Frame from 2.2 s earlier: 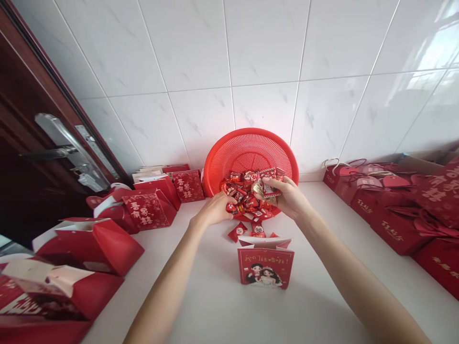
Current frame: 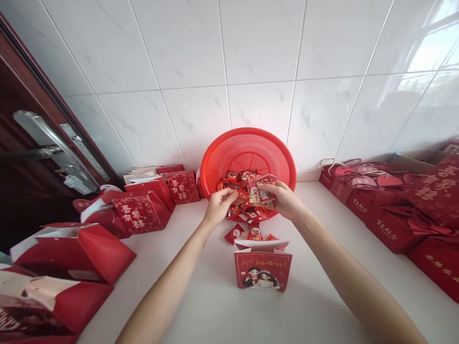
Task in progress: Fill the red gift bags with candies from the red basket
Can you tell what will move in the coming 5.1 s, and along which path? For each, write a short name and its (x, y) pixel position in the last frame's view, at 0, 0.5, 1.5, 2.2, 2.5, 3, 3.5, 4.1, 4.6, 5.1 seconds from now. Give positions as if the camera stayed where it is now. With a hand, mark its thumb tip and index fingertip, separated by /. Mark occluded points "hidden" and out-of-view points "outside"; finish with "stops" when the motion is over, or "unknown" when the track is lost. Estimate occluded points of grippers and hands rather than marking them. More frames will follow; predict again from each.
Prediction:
handful of red and gold wrapped candies: (263, 190) (265, 191) (281, 183) (279, 212) (279, 216) (278, 204) (280, 203) (282, 198) (286, 201) (268, 226)
left hand: (241, 191)/(240, 197) (246, 190)/(244, 191) (241, 201)/(244, 206) (251, 228)/(259, 240) (257, 242)/(268, 233) (256, 252)/(264, 227) (256, 253)/(264, 224) (257, 254)/(264, 225) (258, 255)/(262, 224) (258, 254)/(262, 228)
right hand: (254, 186)/(258, 181) (251, 190)/(256, 185) (265, 186)/(267, 173) (272, 219)/(263, 212) (285, 223)/(268, 224) (271, 214)/(262, 209) (269, 208)/(261, 199) (262, 211)/(264, 213) (264, 188)/(275, 200) (250, 227)/(258, 224)

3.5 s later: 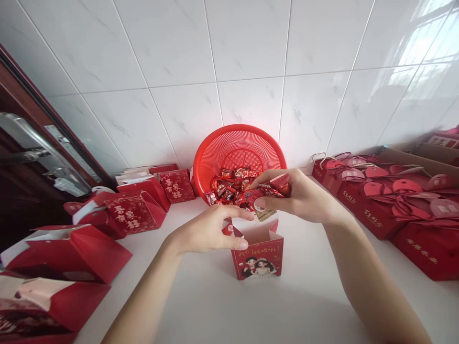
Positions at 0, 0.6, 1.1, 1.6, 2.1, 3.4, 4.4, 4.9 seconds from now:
handful of red and gold wrapped candies: (268, 196) (270, 191) (273, 194) (258, 218) (262, 211) (257, 220) hidden hidden
left hand: (247, 245)/(256, 218) (248, 246)/(256, 218) (249, 247)/(254, 218) (249, 246)/(254, 222) (248, 247)/(256, 217) (249, 247)/(255, 215) (250, 246)/(255, 220) (246, 245)/(256, 229)
right hand: (257, 202)/(250, 194) (250, 205)/(253, 206) (251, 183)/(264, 193) (240, 221)/(248, 218) (255, 213)/(260, 206) (271, 216)/(265, 220) (254, 225)/(249, 224) (262, 199)/(265, 205)

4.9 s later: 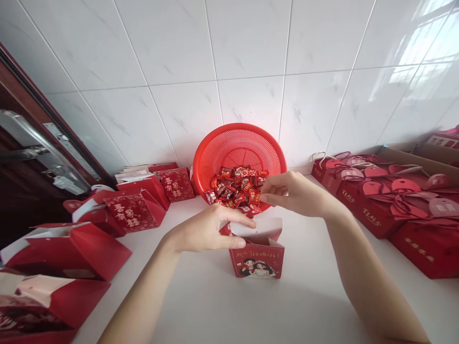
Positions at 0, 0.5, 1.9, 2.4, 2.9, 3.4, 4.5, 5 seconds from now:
red gift bag with wedding couple picture: (257, 256) (244, 230) (246, 224) (242, 225) (246, 224) (246, 219) (366, 135) (458, 173)
left hand: (245, 243)/(256, 227) (227, 202)/(234, 194) (235, 193)/(234, 178) (235, 194)/(228, 179) (236, 194)/(232, 190) (232, 187)/(233, 189) (225, 187)/(221, 175) (223, 191)/(224, 185)
right hand: (262, 197)/(264, 203) (254, 215)/(255, 209) (257, 192)/(257, 197) (252, 196)/(255, 199) (254, 181)/(261, 196) (254, 180)/(257, 189) (410, 110)/(403, 117) outside

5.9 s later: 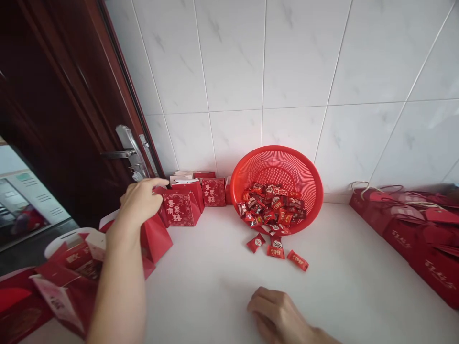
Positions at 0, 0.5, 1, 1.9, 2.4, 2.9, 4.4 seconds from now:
plain red gift bag with oval window: (147, 239) (161, 232) (237, 262) (261, 277) stops
small bunch of red wrapped candies: hidden hidden hidden (283, 248) (280, 247) (283, 240) (305, 239)
left hand: (159, 197)/(170, 186) (172, 199)/(172, 201) (264, 232)/(261, 243) (270, 214)/(270, 225) (276, 254)/(277, 241) (278, 233)/(275, 231) (282, 238)/(278, 231)
right hand: (260, 313)/(251, 321) (263, 306)/(253, 307) (286, 253)/(282, 244) (280, 256)/(276, 243) (278, 254)/(271, 244) (282, 250)/(279, 237) (302, 229)/(302, 233)

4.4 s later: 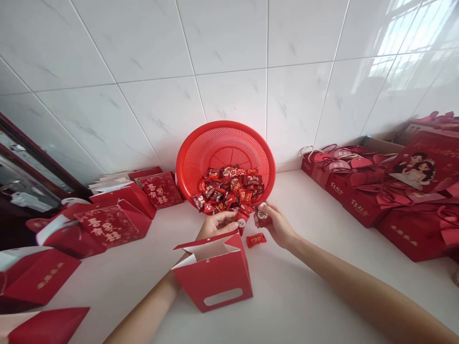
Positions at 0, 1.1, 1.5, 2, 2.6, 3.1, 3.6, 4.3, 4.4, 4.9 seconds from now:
orange-red wrapped candy: (256, 240) (256, 237) (257, 236) (241, 211) hidden hidden hidden hidden hidden hidden
right hand: (258, 208)/(260, 211) (259, 211)/(263, 213) (260, 211)/(263, 212) (259, 210)/(263, 214) (253, 219)/(262, 219) (254, 219)/(261, 220) (253, 219)/(260, 219) (252, 221)/(259, 220) (252, 220)/(259, 221) (256, 219)/(259, 221)

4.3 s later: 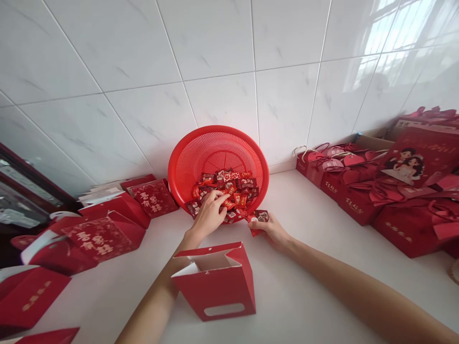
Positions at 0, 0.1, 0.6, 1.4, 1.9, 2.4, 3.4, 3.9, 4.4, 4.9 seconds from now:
dark red wrapped candy: hidden hidden hidden hidden hidden (204, 235) (207, 225) (208, 220) (212, 218) (221, 210)
left hand: (223, 206)/(231, 196) (225, 206)/(232, 199) (223, 204)/(229, 199) (249, 223)/(248, 222) (242, 220)/(243, 221) (188, 201)/(190, 197) unknown
right hand: (247, 225)/(254, 224) (247, 225)/(255, 225) (251, 223)/(254, 225) (247, 223)/(251, 226) (245, 222)/(249, 227) (244, 221)/(251, 230) (244, 223)/(249, 229) (244, 224)/(247, 228) stops

